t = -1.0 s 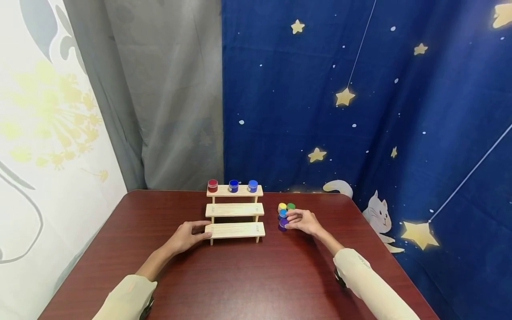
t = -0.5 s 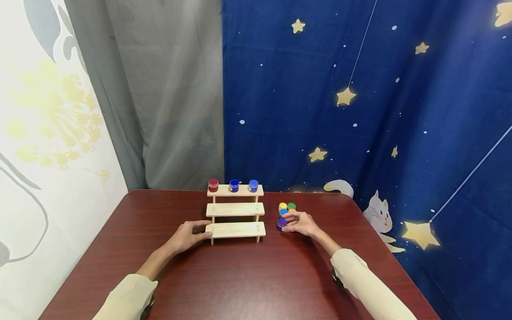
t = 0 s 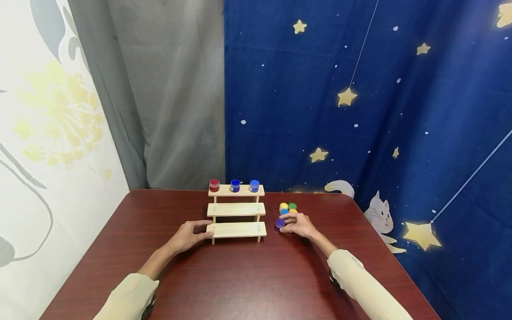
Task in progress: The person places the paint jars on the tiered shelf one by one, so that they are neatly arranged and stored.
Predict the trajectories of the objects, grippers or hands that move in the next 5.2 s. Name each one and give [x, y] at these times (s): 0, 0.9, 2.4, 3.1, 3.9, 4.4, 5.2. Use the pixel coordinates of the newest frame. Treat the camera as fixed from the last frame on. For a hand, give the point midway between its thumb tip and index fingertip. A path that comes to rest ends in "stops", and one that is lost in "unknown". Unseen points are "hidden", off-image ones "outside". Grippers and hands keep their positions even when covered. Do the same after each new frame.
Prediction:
purple paint jar: [280, 225] [284, 217] [251, 205] [233, 206] [217, 206] stops
right hand: [276, 225] [280, 218] [245, 205] [227, 206] [211, 206] [208, 206] [217, 207]

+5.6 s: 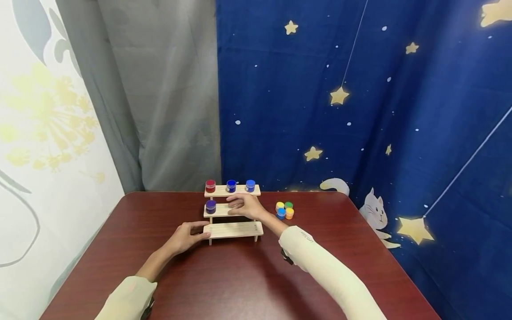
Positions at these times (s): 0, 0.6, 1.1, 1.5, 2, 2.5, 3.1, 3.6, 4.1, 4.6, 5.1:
right hand: [222, 208] [233, 208] [244, 208] [253, 207] [262, 208] [275, 209] [283, 209] [286, 210] [286, 212] [288, 216] [287, 218]

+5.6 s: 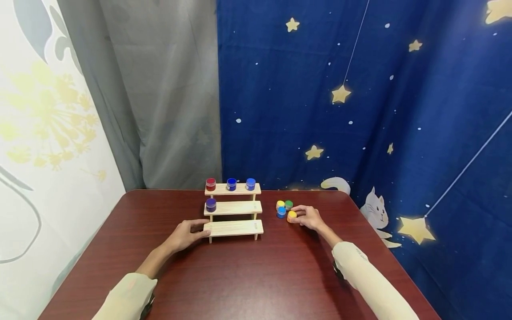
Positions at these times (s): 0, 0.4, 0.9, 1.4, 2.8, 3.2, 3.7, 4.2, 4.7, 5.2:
orange-yellow paint jar: [292, 216] [292, 214] [287, 210] [276, 206] [240, 203] [235, 204] stops
right hand: [287, 216] [287, 214] [282, 209] [270, 206] [235, 202] [229, 203] [225, 204] [230, 203] [245, 204] [257, 204]

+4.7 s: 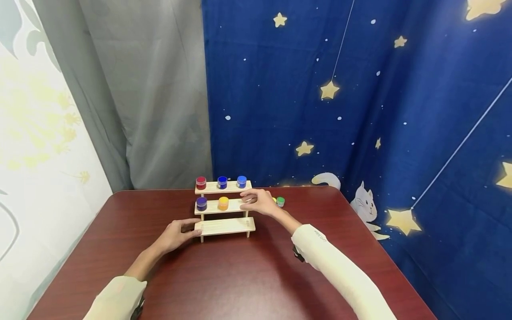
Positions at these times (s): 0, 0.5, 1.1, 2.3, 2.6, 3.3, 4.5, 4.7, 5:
sky-blue paint jar: [272, 209] [272, 209] [272, 209] [271, 211] [272, 213] [271, 213] [261, 202] [257, 200] [250, 200]
right hand: [236, 202] [248, 202] [267, 202] [269, 208] [268, 211] [267, 213] [255, 201] [252, 199] [245, 199]

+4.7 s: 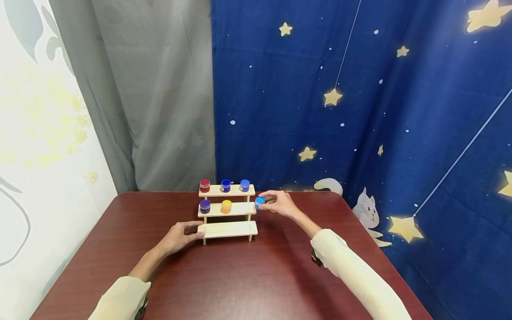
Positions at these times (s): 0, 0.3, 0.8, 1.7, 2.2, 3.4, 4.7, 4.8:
sky-blue paint jar: [260, 204] [253, 203] [248, 204] stops
right hand: [255, 203] [249, 202] [243, 203] [248, 205] [257, 207] [279, 206] stops

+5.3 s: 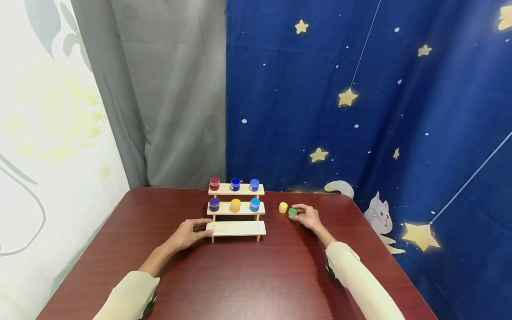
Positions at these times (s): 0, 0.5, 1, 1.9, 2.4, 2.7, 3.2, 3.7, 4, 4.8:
green paint jar: [292, 213] [289, 215] [282, 219] [271, 220] [261, 220] [254, 221] [241, 221] [231, 222] [227, 224] [224, 225]
right hand: [287, 212] [284, 215] [276, 218] [265, 220] [255, 221] [248, 221] [234, 222] [225, 223] [220, 224] [221, 225]

